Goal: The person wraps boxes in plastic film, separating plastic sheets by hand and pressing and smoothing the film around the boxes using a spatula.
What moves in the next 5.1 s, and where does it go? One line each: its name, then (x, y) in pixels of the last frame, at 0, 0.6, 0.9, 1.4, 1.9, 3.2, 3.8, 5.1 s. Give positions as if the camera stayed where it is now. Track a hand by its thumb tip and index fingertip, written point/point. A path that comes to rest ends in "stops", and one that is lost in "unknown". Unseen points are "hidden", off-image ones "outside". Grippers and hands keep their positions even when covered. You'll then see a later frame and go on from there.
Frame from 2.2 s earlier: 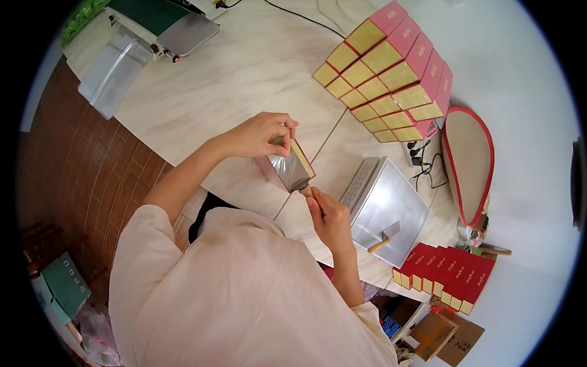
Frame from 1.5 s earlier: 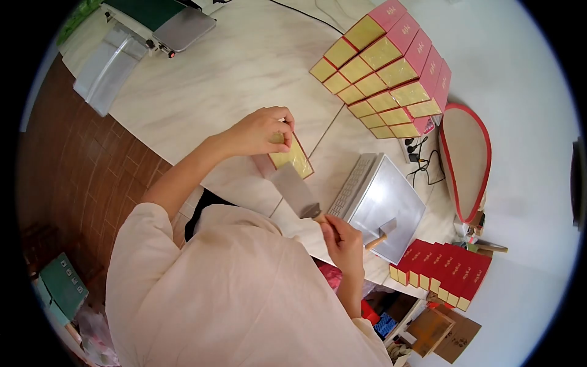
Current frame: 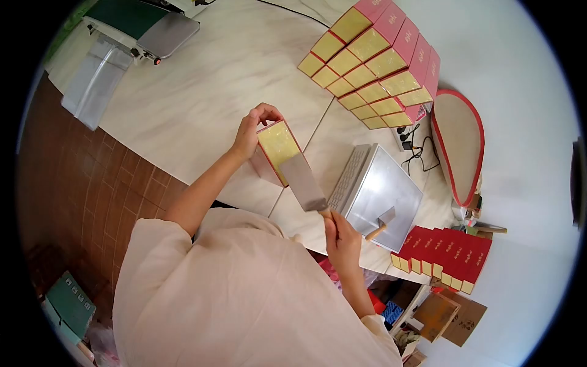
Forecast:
red and gold box: (274, 152) (279, 154) (281, 153) (281, 153) (280, 151) (270, 138) (295, 165) (323, 187)
metal spatula with wooden handle: (310, 193) (288, 159) (292, 159) (298, 166) (375, 173) (379, 197) stops
left hand: (254, 107)/(277, 119) (249, 104)/(274, 115) (251, 104)/(271, 117) (255, 104)/(269, 115) (247, 117)/(262, 110) (214, 124)/(243, 115) (286, 161)/(285, 125) (323, 173)/(330, 173)
right hand: (324, 219)/(328, 212) (301, 184)/(309, 176) (305, 183)/(312, 179) (308, 187)/(315, 186) (376, 193)/(366, 192) (292, 191)/(325, 163) (283, 182)/(312, 161) (383, 229)/(383, 229)

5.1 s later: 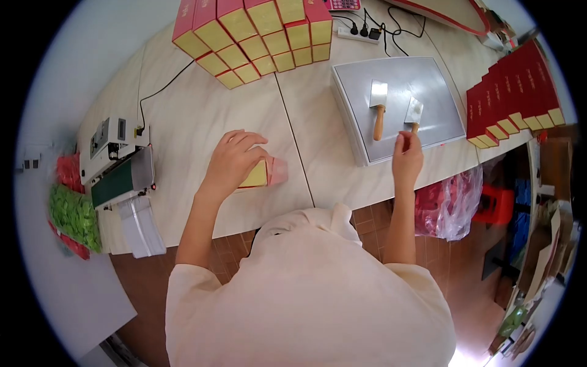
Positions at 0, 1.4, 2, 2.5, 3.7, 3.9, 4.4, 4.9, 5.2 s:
red and gold box: (258, 172) (252, 170) (240, 169) (233, 172) (233, 172) (232, 172) (235, 172) (231, 175) (231, 177)
metal spatula with wooden handle: (414, 119) (325, 147) (300, 170) (292, 171) (270, 178) (274, 176) (274, 192) (268, 173) (263, 171)
left hand: (258, 159)/(262, 153) (246, 164)/(240, 168) (247, 178)/(239, 169) (241, 191)/(234, 176) (240, 173)/(232, 174) (240, 173)/(232, 173) (241, 170)/(235, 169) (234, 166)/(231, 157) (242, 156)/(240, 145)
right hand: (400, 135)/(402, 134) (352, 153)/(355, 144) (323, 174)/(323, 166) (313, 176)/(315, 169) (289, 188)/(296, 184) (292, 186)/(303, 182) (297, 194)/(302, 189) (289, 173)/(297, 171) (287, 172)/(293, 167)

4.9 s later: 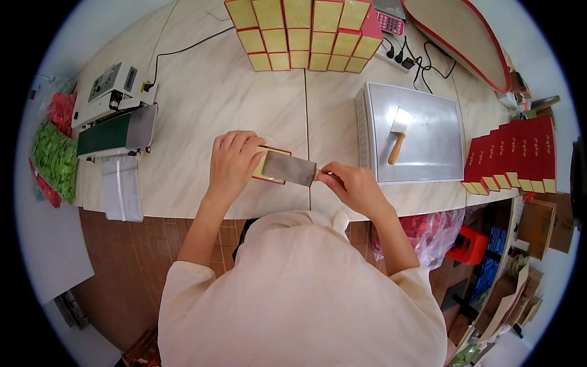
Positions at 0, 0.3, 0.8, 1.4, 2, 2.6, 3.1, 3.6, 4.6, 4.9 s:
red and gold box: (263, 163) (261, 166) (264, 164) (263, 162) (261, 163) (270, 152) (258, 152) stops
metal spatula with wooden handle: (399, 134) (399, 134) (399, 134) (399, 134) (399, 134) (399, 134) (399, 134) (397, 129) (297, 184) (290, 171)
metal spatula with wooden handle: (301, 172) (296, 168) (296, 168) (302, 169) (423, 152) (417, 154) stops
left hand: (261, 153)/(261, 143) (271, 145)/(273, 134) (265, 156)/(264, 154) (252, 144)/(256, 134) (257, 179)/(229, 135) (279, 188)/(246, 167) (251, 188)/(252, 186) (277, 172)/(269, 172) (253, 156)/(252, 151) (253, 155)/(252, 153)
right hand: (321, 176)/(327, 176) (317, 174)/(321, 171) (314, 170)/(321, 170) (320, 171)/(326, 171) (425, 160)/(424, 164) (289, 173)/(288, 154) (372, 131)/(378, 124) (391, 141)/(397, 148) (320, 204)/(323, 195) (313, 192)/(316, 183)

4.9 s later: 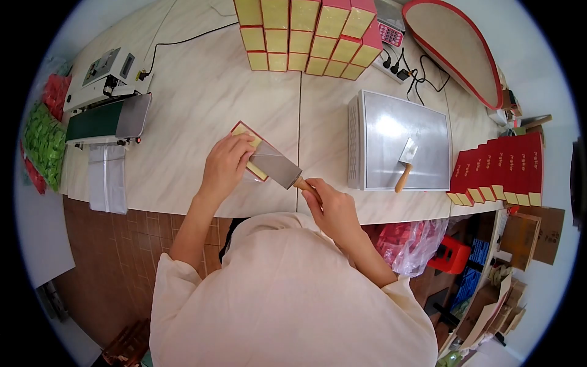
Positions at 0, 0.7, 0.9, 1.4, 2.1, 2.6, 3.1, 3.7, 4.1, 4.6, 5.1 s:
metal spatula with wooden handle: (284, 172) (289, 165) (303, 174) (293, 154) (260, 162) (260, 162) (259, 163) (305, 182) (262, 173) (277, 174) (285, 173)
left hand: (248, 152)/(247, 151) (248, 152)/(250, 149) (245, 152)/(248, 148) (241, 157)/(245, 150) (241, 169)/(249, 145) (250, 155)/(249, 156) (253, 152)/(250, 153) (254, 149)/(251, 146) (242, 128)/(243, 124) (203, 127)/(239, 118) (203, 126)/(233, 121)
right hand: (306, 193)/(310, 185) (313, 179)/(314, 173) (328, 191)/(328, 182) (316, 173)/(319, 165) (284, 177)/(285, 166) (283, 173)/(284, 167) (281, 177)/(283, 170) (333, 189)/(333, 182) (289, 180)/(290, 171) (304, 185)/(307, 180) (315, 188)/(316, 182)

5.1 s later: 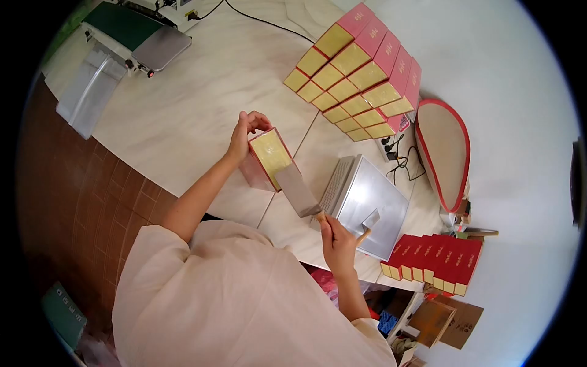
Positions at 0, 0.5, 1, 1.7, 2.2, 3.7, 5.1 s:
red and gold box: (268, 160) (265, 161) (267, 160) (273, 158) (274, 160) (323, 164) (416, 104)
metal spatula with wooden handle: (304, 199) (282, 173) (282, 170) (286, 170) (294, 173) (371, 217) hidden
left hand: (242, 110)/(266, 124) (242, 112)/(266, 127) (239, 111)/(263, 126) (240, 111)/(261, 128) (241, 110)/(259, 128) (282, 128)/(293, 133) (227, 159)/(229, 160)
right hand: (321, 222)/(322, 217) (300, 196)/(303, 192) (299, 191)/(303, 188) (295, 194)/(305, 194) (295, 193)/(304, 194) (311, 189)/(321, 173) (352, 122)/(350, 118)

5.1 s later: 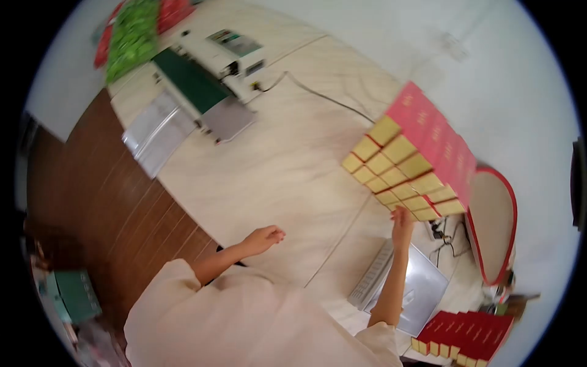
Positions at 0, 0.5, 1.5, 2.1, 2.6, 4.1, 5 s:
left hand: (281, 235)/(283, 236) (154, 185)/(156, 185) (148, 176)/(153, 175) (148, 174)/(151, 173) (148, 173)/(151, 174) (149, 176)/(150, 176) (145, 163)/(149, 161)
right hand: (397, 211)/(396, 206) (198, 200)/(199, 197) (146, 174)/(147, 164) (147, 174)/(150, 166) (148, 170)/(148, 167) (150, 162)/(153, 162) (154, 154)/(157, 167)

